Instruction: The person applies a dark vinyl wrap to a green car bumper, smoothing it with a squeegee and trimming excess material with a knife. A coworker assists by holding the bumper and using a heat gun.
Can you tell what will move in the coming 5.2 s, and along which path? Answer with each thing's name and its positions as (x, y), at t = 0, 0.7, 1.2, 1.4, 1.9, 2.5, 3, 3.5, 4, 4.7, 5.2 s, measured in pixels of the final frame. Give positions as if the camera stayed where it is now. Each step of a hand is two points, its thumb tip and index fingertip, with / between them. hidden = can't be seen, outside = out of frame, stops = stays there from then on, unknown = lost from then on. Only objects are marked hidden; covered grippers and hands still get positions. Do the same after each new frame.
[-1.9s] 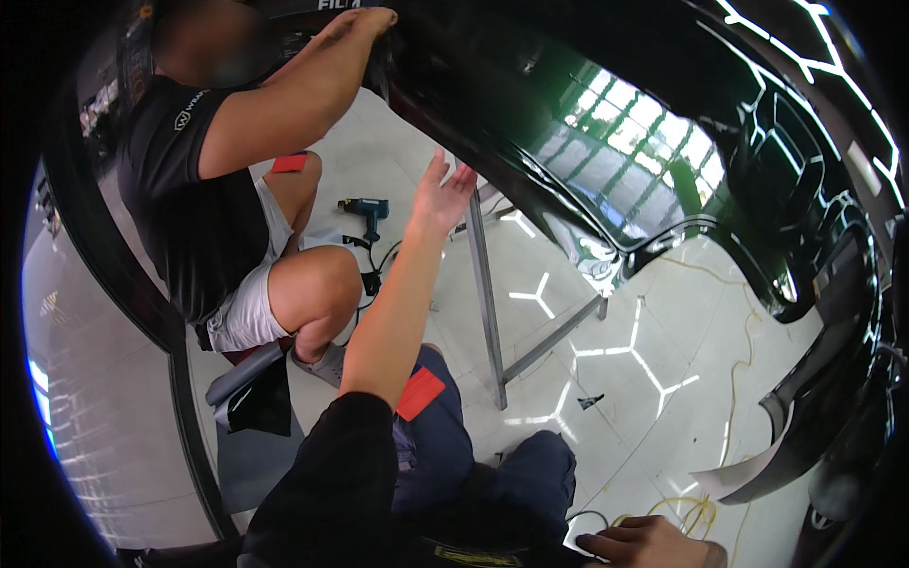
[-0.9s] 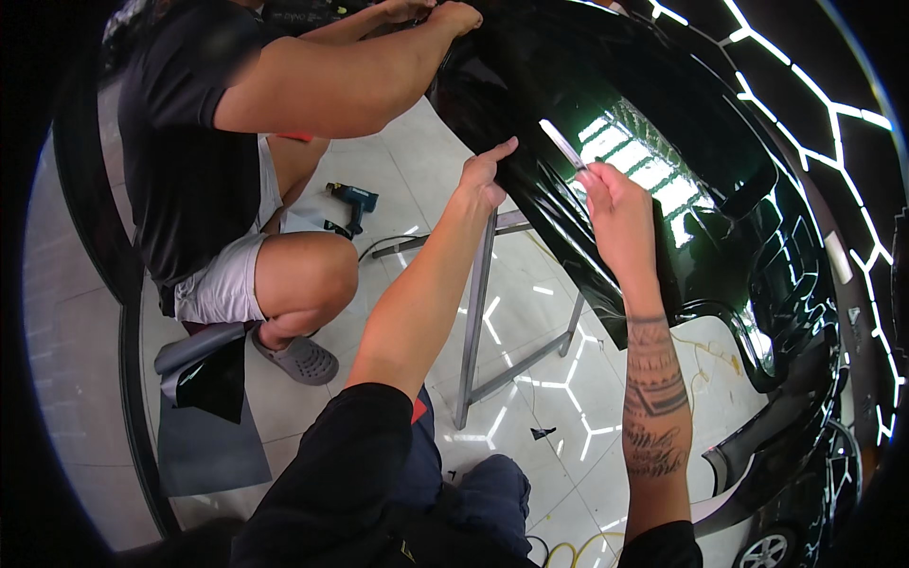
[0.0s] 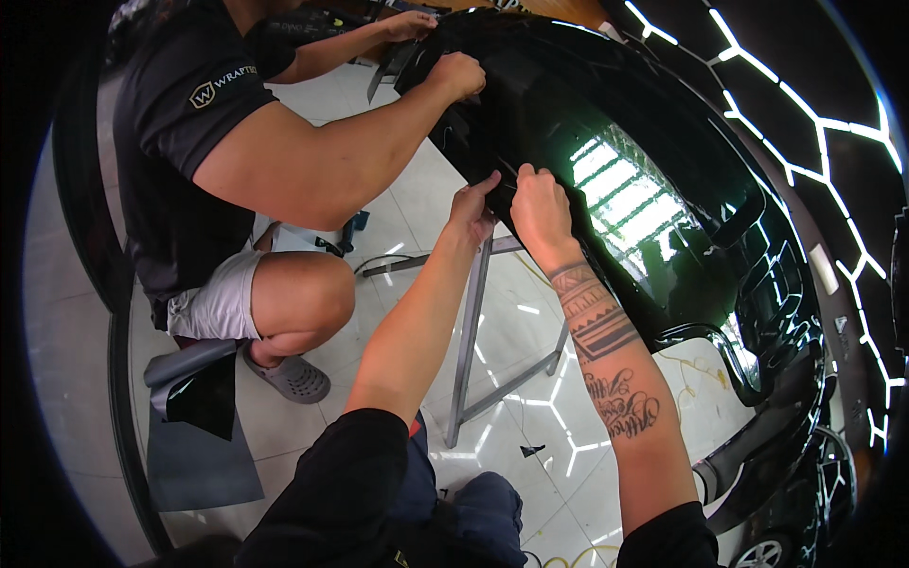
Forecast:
slim silver utility knife: (514, 172) (512, 178) (500, 170) (503, 175) (521, 176) (543, 193) (562, 226) (589, 261) (609, 297) (608, 315) (607, 315)
long strip of dark excess vinyl: (508, 209) (507, 208) (501, 201) (509, 205) (520, 212) (528, 212) (529, 212) (536, 218) (552, 244) (519, 216) (536, 242)
left hand: (496, 171)/(502, 175) (494, 166)/(496, 167) (487, 162)/(492, 162) (497, 168)/(500, 171) (566, 109)/(567, 109) (569, 105)/(570, 105) (566, 105)/(568, 104) (582, 112)/(583, 117) (617, 149)/(622, 146) (688, 235)/(687, 237) (699, 276)/(708, 275)
right hand: (527, 188)/(528, 184) (525, 177)/(524, 182) (519, 169)/(518, 171) (522, 171)/(522, 173) (533, 179)/(531, 182) (550, 200)/(554, 204) (571, 232)/(576, 236) (591, 266)/(596, 270) (609, 304)/(611, 301) (611, 331)/(615, 330) (610, 338)/(610, 333)

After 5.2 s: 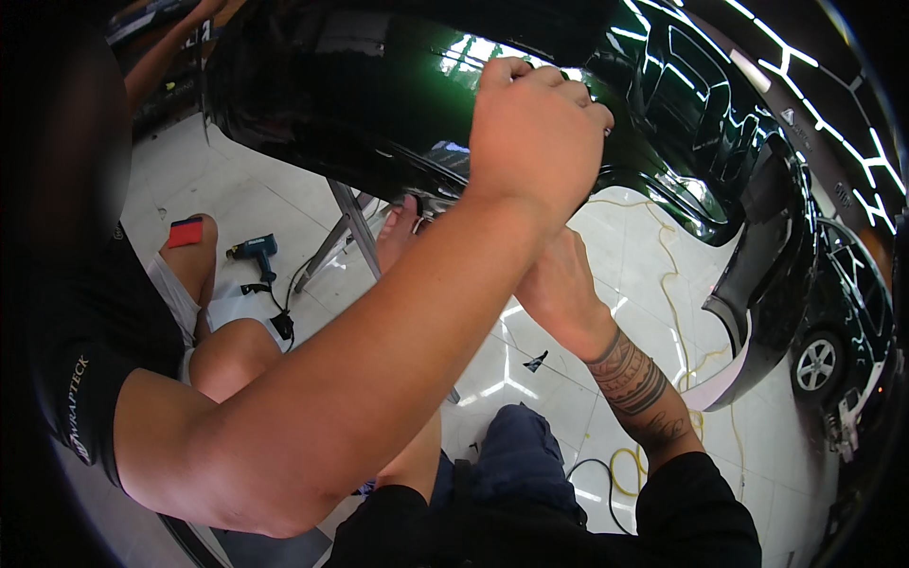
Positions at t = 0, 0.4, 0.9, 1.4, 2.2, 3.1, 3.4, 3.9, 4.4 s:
slim silver utility knife: (496, 222) (493, 222) (491, 218) (490, 219) (524, 243) (548, 246) (555, 251) (570, 254) (584, 247)
long strip of dark excess vinyl: (391, 185) (405, 196) (397, 185) (390, 183) (393, 189) (427, 195) stops
left hand: (582, 124)/(597, 117) (632, 167)/(645, 161) (669, 202)/(683, 187) (422, 185)/(429, 176) (404, 197)/(423, 188) (493, 225)/(497, 227) (494, 234)/(496, 242) (507, 240)/(501, 240) (528, 251)/(504, 231)
right hand: (514, 246)/(511, 240) (496, 273)/(495, 239) (505, 248)/(509, 241) (509, 254)/(511, 244) (545, 277)/(551, 271) (574, 287)/(579, 280) (579, 293)/(584, 283) (597, 285)/(599, 278) (615, 266)/(622, 263)

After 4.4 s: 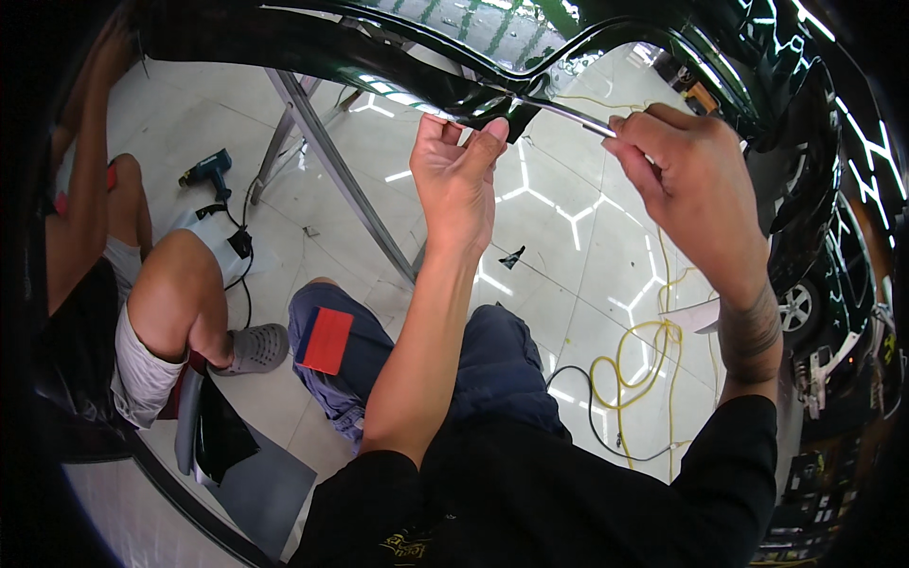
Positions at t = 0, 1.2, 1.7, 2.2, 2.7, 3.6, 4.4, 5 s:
slim silver utility knife: (579, 118) (619, 55) (629, 37) (674, 24) (711, 40) (730, 113) (761, 165) (777, 171)
long strip of dark excess vinyl: (362, 61) (367, 73) (361, 73) (346, 74) (342, 79) (344, 84) (335, 96) (334, 97)
left hand: (501, 122)/(469, 98) (503, 130)/(470, 104) (497, 135)/(466, 108) (492, 142)/(461, 115) (481, 152)/(449, 124) (469, 156)/(440, 131) (434, 177)/(410, 148) (425, 183)/(401, 153)
right hand: (621, 146)/(631, 143) (660, 50)/(676, 56) (692, 26)/(709, 33) (726, 24)/(746, 33) (760, 55)/(780, 64) (755, 156)/(778, 167) (772, 201)/(791, 217) (790, 207)/(805, 207)

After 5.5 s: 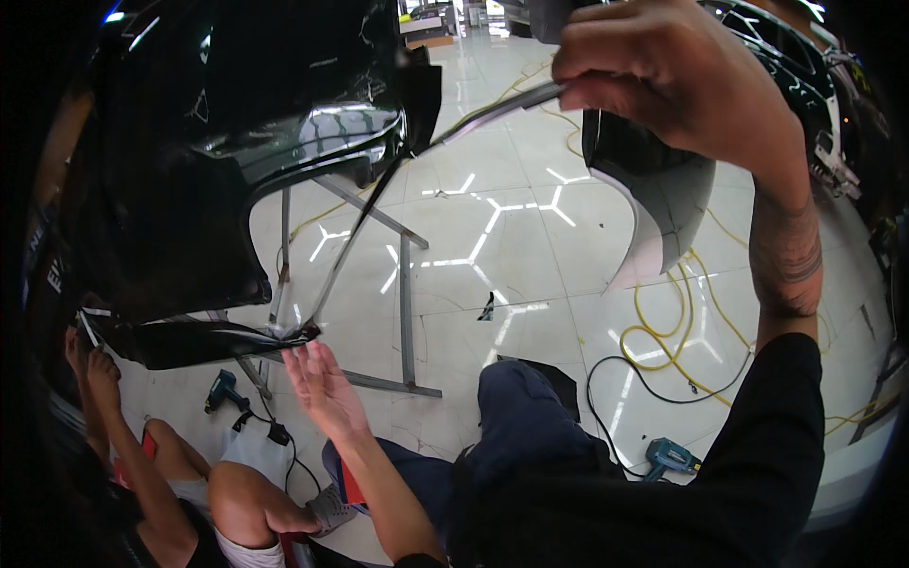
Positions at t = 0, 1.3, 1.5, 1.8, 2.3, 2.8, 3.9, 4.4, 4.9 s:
slim silver utility knife: (511, 105) (578, 68) (557, 86) (515, 124) (487, 130) (507, 103) (489, 60) (499, 53) (476, 59)
long strip of dark excess vinyl: (210, 342) (216, 339) (219, 336) (217, 345) (219, 336) (221, 334) (210, 380) (171, 395) (171, 395)
left hand: (307, 367)/(296, 348) (404, 155)/(408, 163) (389, 172)/(394, 175) (385, 189)/(383, 193) (402, 191)/(399, 195) (440, 207)/(445, 211) (407, 403)/(421, 397) (496, 410)/(513, 420) (294, 158)/(249, 4)
right hand: (575, 101)/(597, 84) (630, 88)/(634, 64) (614, 109)/(610, 80) (588, 142)/(574, 108) (565, 144)/(548, 116) (572, 110)/(573, 93) (472, 102)/(461, 110) (441, 100)/(470, 127) (430, 103)/(462, 133)

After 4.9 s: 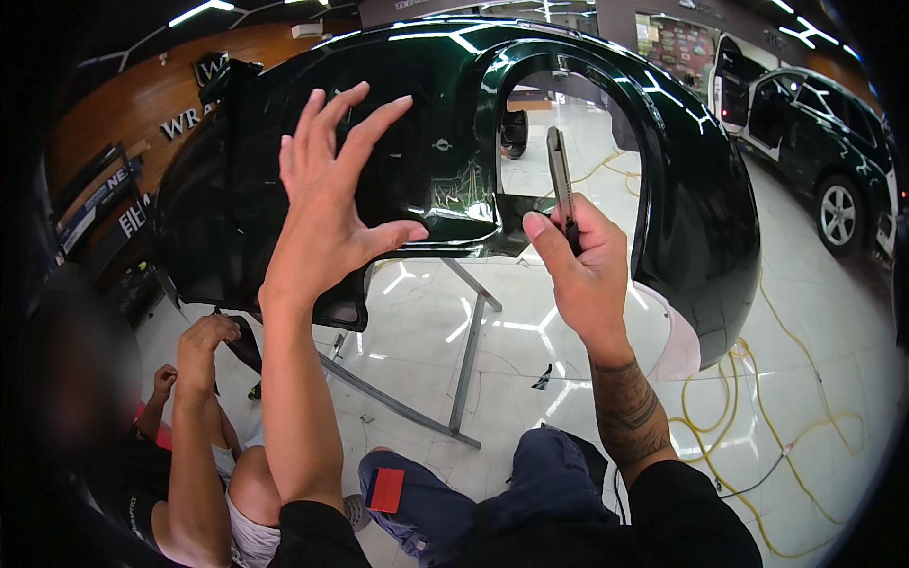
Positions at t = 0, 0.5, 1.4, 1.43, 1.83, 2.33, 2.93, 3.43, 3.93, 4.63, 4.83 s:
slim silver utility knife: (561, 187) (581, 187) (651, 199) (653, 197) (615, 164) (616, 196) (571, 218) (572, 192) (281, 249) (285, 304) (281, 306)
left hand: (418, 234)/(395, 109) (510, 232)/(494, 120) (505, 418)/(497, 395) (511, 427)/(504, 403) (490, 475)/(488, 448) (475, 446)/(391, 367) (467, 476)/(462, 456) (435, 459)/(420, 442) (445, 392)/(448, 398) (462, 419)/(476, 402) (471, 421)/(488, 400)
right hand: (524, 219)/(544, 244) (545, 225)/(564, 257) (664, 231)/(650, 249) (665, 226)/(653, 249) (621, 210)/(602, 226) (607, 234)/(575, 234) (576, 242)/(553, 195) (590, 215)/(546, 170) (292, 253)/(290, 216) (297, 295)/(301, 256) (295, 296)/(300, 257)

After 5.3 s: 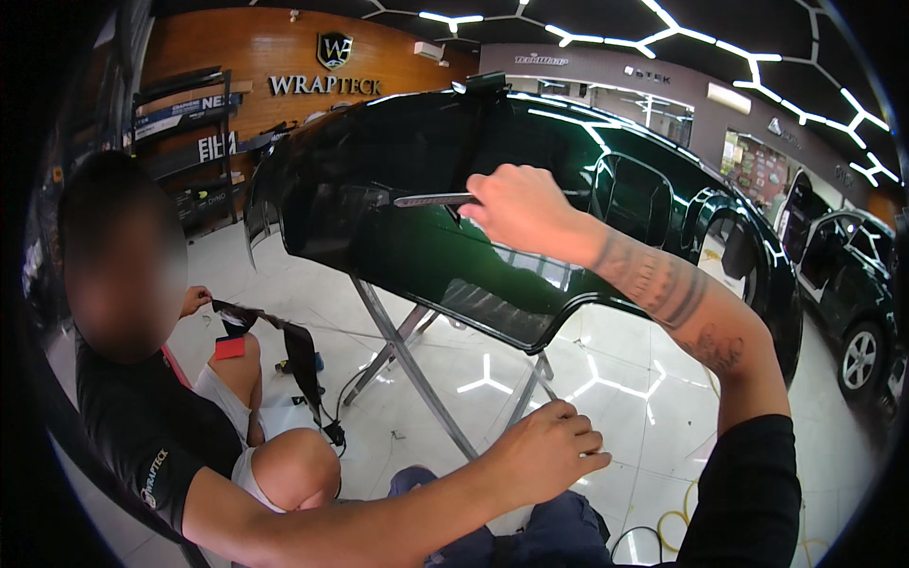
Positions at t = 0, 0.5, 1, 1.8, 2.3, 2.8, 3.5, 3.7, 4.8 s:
slim silver utility knife: (440, 199) (497, 170) (544, 220) (503, 238) (519, 237) (588, 253) (567, 262) (563, 262) (619, 280)
wide flap of dark excess vinyl: (460, 159) (460, 159) (460, 159) (465, 190) (470, 190) (533, 181) (505, 181) (501, 182) (495, 185)
left hand: (580, 465)/(595, 458) (482, 538)/(476, 508) (445, 214)/(458, 193) (449, 199)/(450, 204) (450, 189)/(457, 187) (526, 147)/(526, 145) (505, 149)/(500, 149) (502, 150)/(497, 149) (500, 152)/(492, 149)
right hand: (467, 212)/(488, 200) (547, 189)/(535, 177) (581, 242)/(585, 232) (529, 252)/(532, 243) (538, 251)/(544, 241) (611, 275)/(618, 271) (592, 278)/(598, 273) (589, 276)/(596, 271) (650, 297)/(660, 299)

